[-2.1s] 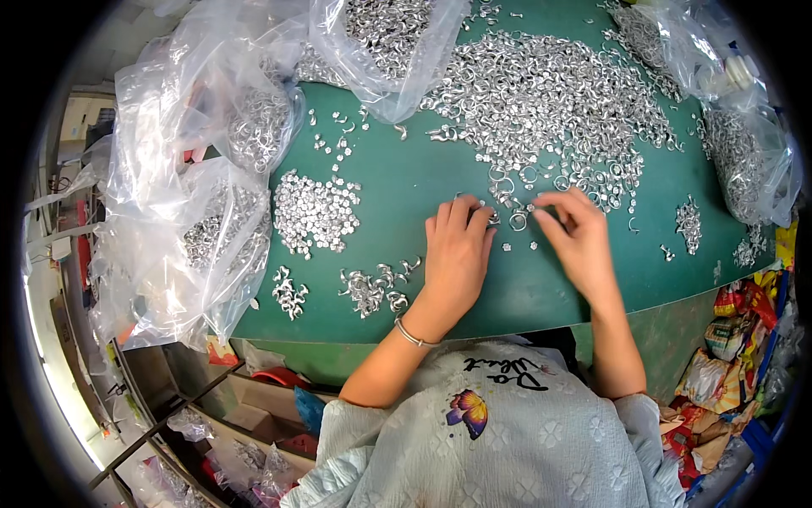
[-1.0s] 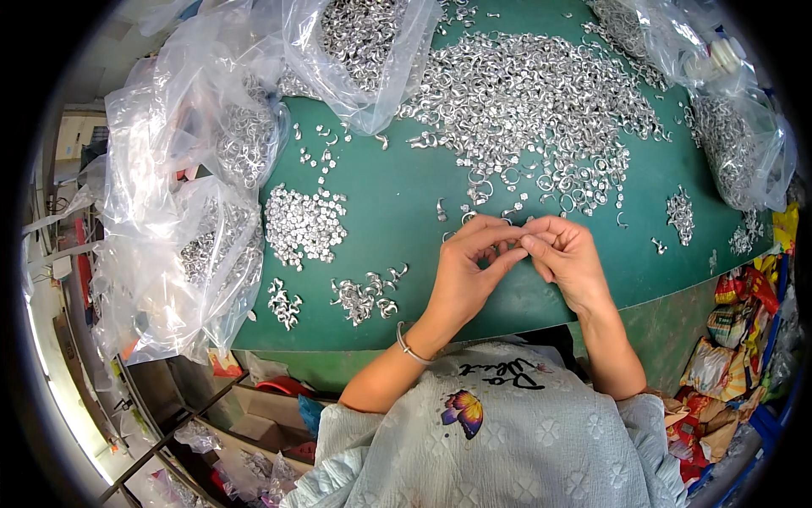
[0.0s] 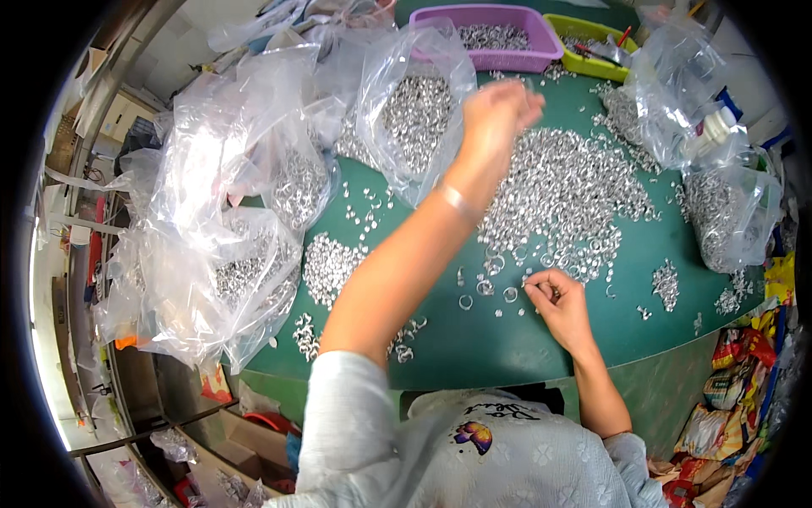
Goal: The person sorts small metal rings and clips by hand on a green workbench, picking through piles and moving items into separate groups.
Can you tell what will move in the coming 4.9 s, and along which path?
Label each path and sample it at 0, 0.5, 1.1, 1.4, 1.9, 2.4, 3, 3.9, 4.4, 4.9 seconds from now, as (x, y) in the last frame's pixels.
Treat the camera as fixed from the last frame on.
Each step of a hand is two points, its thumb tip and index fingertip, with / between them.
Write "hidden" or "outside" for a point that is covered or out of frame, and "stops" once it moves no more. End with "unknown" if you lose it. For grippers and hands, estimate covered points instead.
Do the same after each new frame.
handful of silver metal clips: hidden hidden hidden hidden hidden (493, 292) (490, 290) (478, 312) (469, 304) (467, 279)
handful of curved silver metal pieces: hidden (547, 290) (548, 286) (548, 285) (549, 282) hidden hidden (539, 317) (559, 296) hidden
left hand: (522, 93)/(522, 84) (466, 280)/(472, 266) (458, 300)/(459, 280) (464, 287)/(464, 266) (471, 281)/(472, 266) (484, 293)/(496, 284) (494, 295)/(494, 280) (474, 314)/(499, 285) (467, 288)/(470, 306) (457, 257)/(449, 286)
right hand: (529, 290)/(529, 289) (559, 296)/(541, 275) (541, 298)/(534, 303) (511, 277)/(512, 268) (522, 277)/(524, 276) (516, 297)/(512, 296) (541, 292)/(529, 304) (512, 310)/(509, 295) (566, 298)/(555, 281) (516, 255)/(518, 248)

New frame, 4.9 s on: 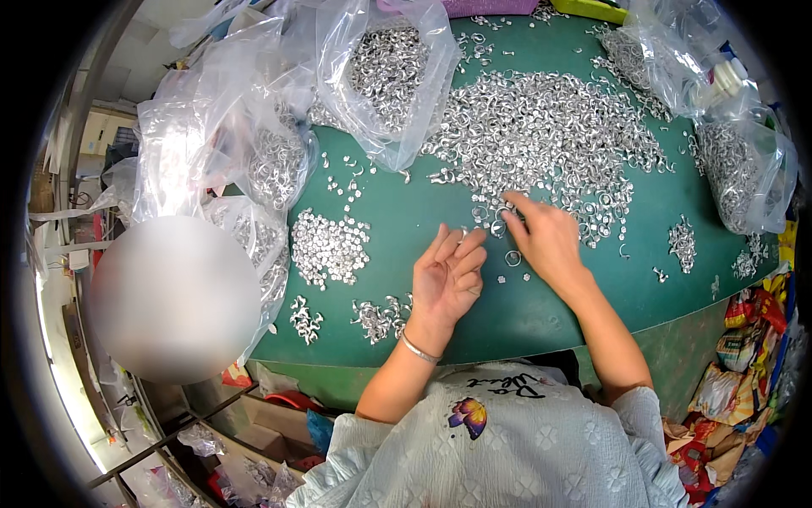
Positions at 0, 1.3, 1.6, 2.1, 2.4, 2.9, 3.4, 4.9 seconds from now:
handful of silver metal clips: (457, 246) hidden hidden hidden hidden hidden (476, 218) hidden
left hand: (444, 223)/(437, 257) (464, 196)/(458, 184) (470, 201)/(466, 184) (483, 214)/(485, 200) (488, 215)/(488, 207) (498, 212)/(496, 206) (476, 194)/(491, 182) (524, 209)/(527, 202)
right hand: (510, 214)/(512, 206) (532, 173)/(519, 172) (516, 213)/(516, 203) (538, 193)/(535, 206) (528, 198)/(529, 197) (538, 204)/(542, 203) (546, 198)/(548, 191) (561, 215)/(558, 205)

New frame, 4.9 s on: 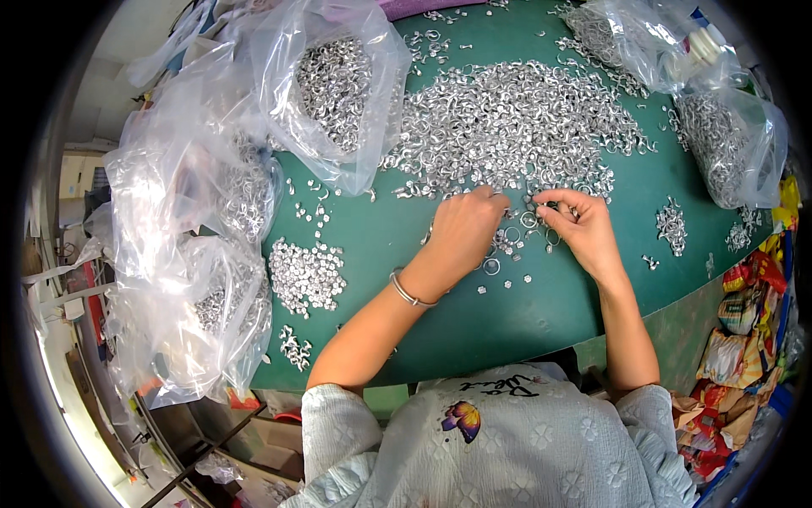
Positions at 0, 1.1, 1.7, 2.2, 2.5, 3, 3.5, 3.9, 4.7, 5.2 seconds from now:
handful of silver metal clips: hidden hidden hidden (470, 205) (443, 208) (433, 210) (423, 213) (414, 215) (420, 229) (414, 227)
handful of curved silver metal pieces: (568, 212) (558, 211) hidden hidden hidden (544, 228) (535, 220) (528, 214) hidden hidden
left hand: (501, 210)/(503, 202) (484, 221)/(484, 209) (477, 216)/(471, 202) (486, 206)/(483, 201) (459, 196)/(458, 194) (472, 195)/(466, 188) (466, 191)/(465, 179) (408, 191)/(419, 187) (436, 227)/(428, 215) (416, 209)/(424, 200)
right hand: (540, 212)/(536, 202) (560, 188)/(555, 203) (506, 215)/(504, 207) (567, 198)/(549, 205) (527, 210)/(516, 214) (513, 225)/(508, 220) (490, 225)/(495, 224) (509, 198)/(500, 204) (491, 191)/(479, 198) (471, 185)/(462, 188)

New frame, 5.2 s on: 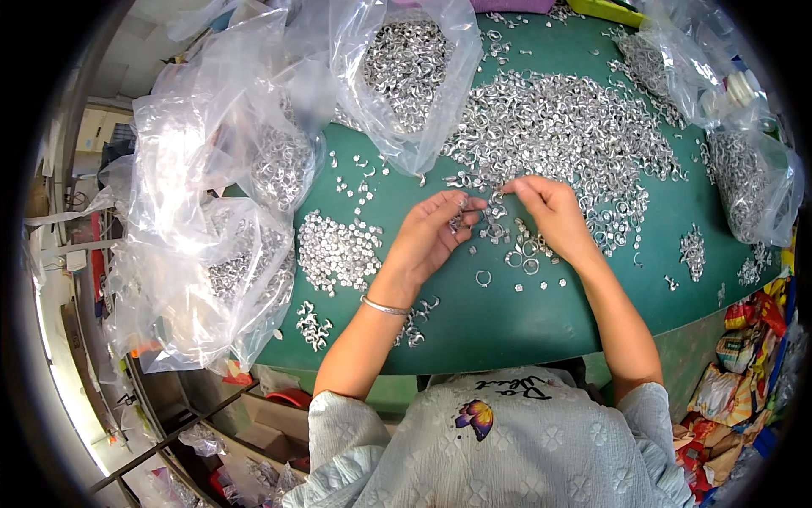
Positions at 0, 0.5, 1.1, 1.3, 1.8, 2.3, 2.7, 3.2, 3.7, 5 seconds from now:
handful of silver metal clips: (457, 218) (458, 211) (478, 205) (461, 217) (479, 204) (463, 219) (459, 250) (472, 256) hidden hidden
handful of curved silver metal pieces: hidden (561, 229) (562, 241) (560, 236) (555, 224) (568, 235) (580, 250) (593, 267) hidden hidden
left hand: (461, 201)/(468, 193) (455, 188)/(473, 182) (489, 206)/(482, 199) (496, 216)/(492, 209) (489, 205)/(483, 194) (497, 215)/(495, 202) (478, 248)/(474, 233) (490, 251)/(490, 238) (515, 251)/(520, 237) (556, 246)/(557, 229)
right hand: (517, 185)/(506, 187) (552, 202)/(532, 205) (543, 204)/(528, 209) (518, 196)/(507, 211) (550, 193)/(531, 201) (559, 200)/(539, 208) (535, 264)/(532, 249) (565, 262)/(565, 251) (536, 255)/(537, 242) (614, 231)/(604, 239)

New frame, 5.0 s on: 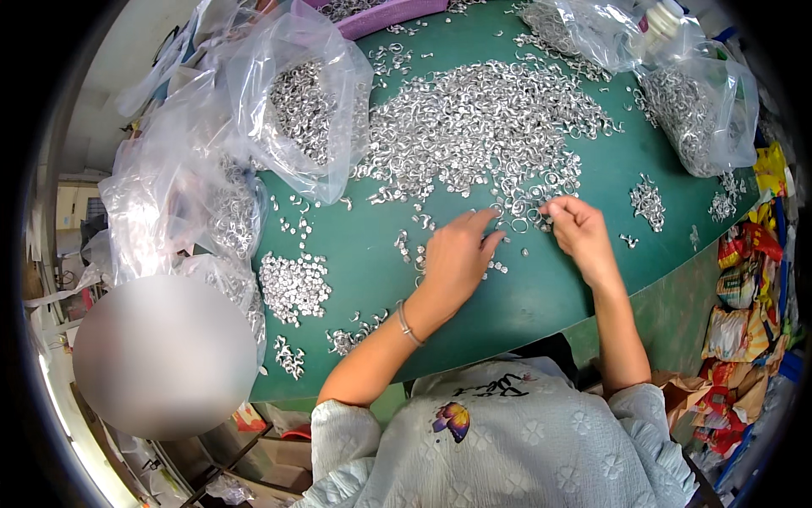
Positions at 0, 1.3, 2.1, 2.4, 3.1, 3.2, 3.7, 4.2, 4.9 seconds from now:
handful of silver metal clips: hidden (446, 239) (478, 226) (487, 233) (488, 228) (488, 228) (488, 225) (478, 232) (487, 255)
handful of curved silver metal pieces: hidden hidden (548, 222) (547, 219) (557, 221) (559, 221) (565, 222) (565, 233) (540, 245)
left hand: (496, 235)/(493, 217) (426, 210)/(444, 226) (499, 216)/(499, 211) (520, 232)/(519, 232) (512, 216)/(512, 205) (504, 227)/(505, 216) (494, 225)/(493, 212) (500, 225)/(495, 222) (497, 223)/(512, 230)
right hand: (553, 205)/(544, 215) (518, 223)/(519, 222) (530, 215)/(532, 215) (519, 218)/(526, 220) (548, 209)/(549, 204) (529, 233)/(530, 226) (544, 216)/(545, 212) (541, 230)/(542, 225) (517, 237)/(516, 231)

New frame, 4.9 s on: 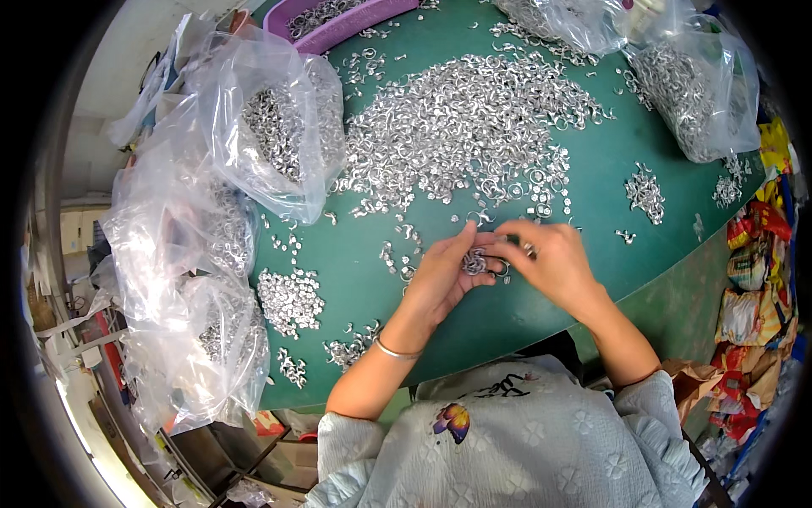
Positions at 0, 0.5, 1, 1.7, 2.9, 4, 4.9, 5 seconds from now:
handful of silver metal clips: (473, 262) (458, 229) hidden hidden (487, 259) (469, 283) hidden hidden
handful of curved silver metal pieces: (528, 249) (539, 216) (553, 201) (565, 210) (648, 203) (651, 197) stops
left hand: (480, 228)/(498, 234) (481, 219)/(481, 211) (495, 209)/(490, 201) (489, 222)/(492, 226) (509, 249)/(511, 239) (482, 255)/(496, 244) (497, 262)/(502, 249) (504, 255)/(500, 245)
right hand: (502, 242)/(501, 236) (521, 208)/(526, 205) (541, 198)/(539, 195) (548, 208)/(548, 196) (634, 215)/(643, 199) (628, 225)/(632, 212) (551, 231)/(553, 219) (563, 223)/(564, 216)

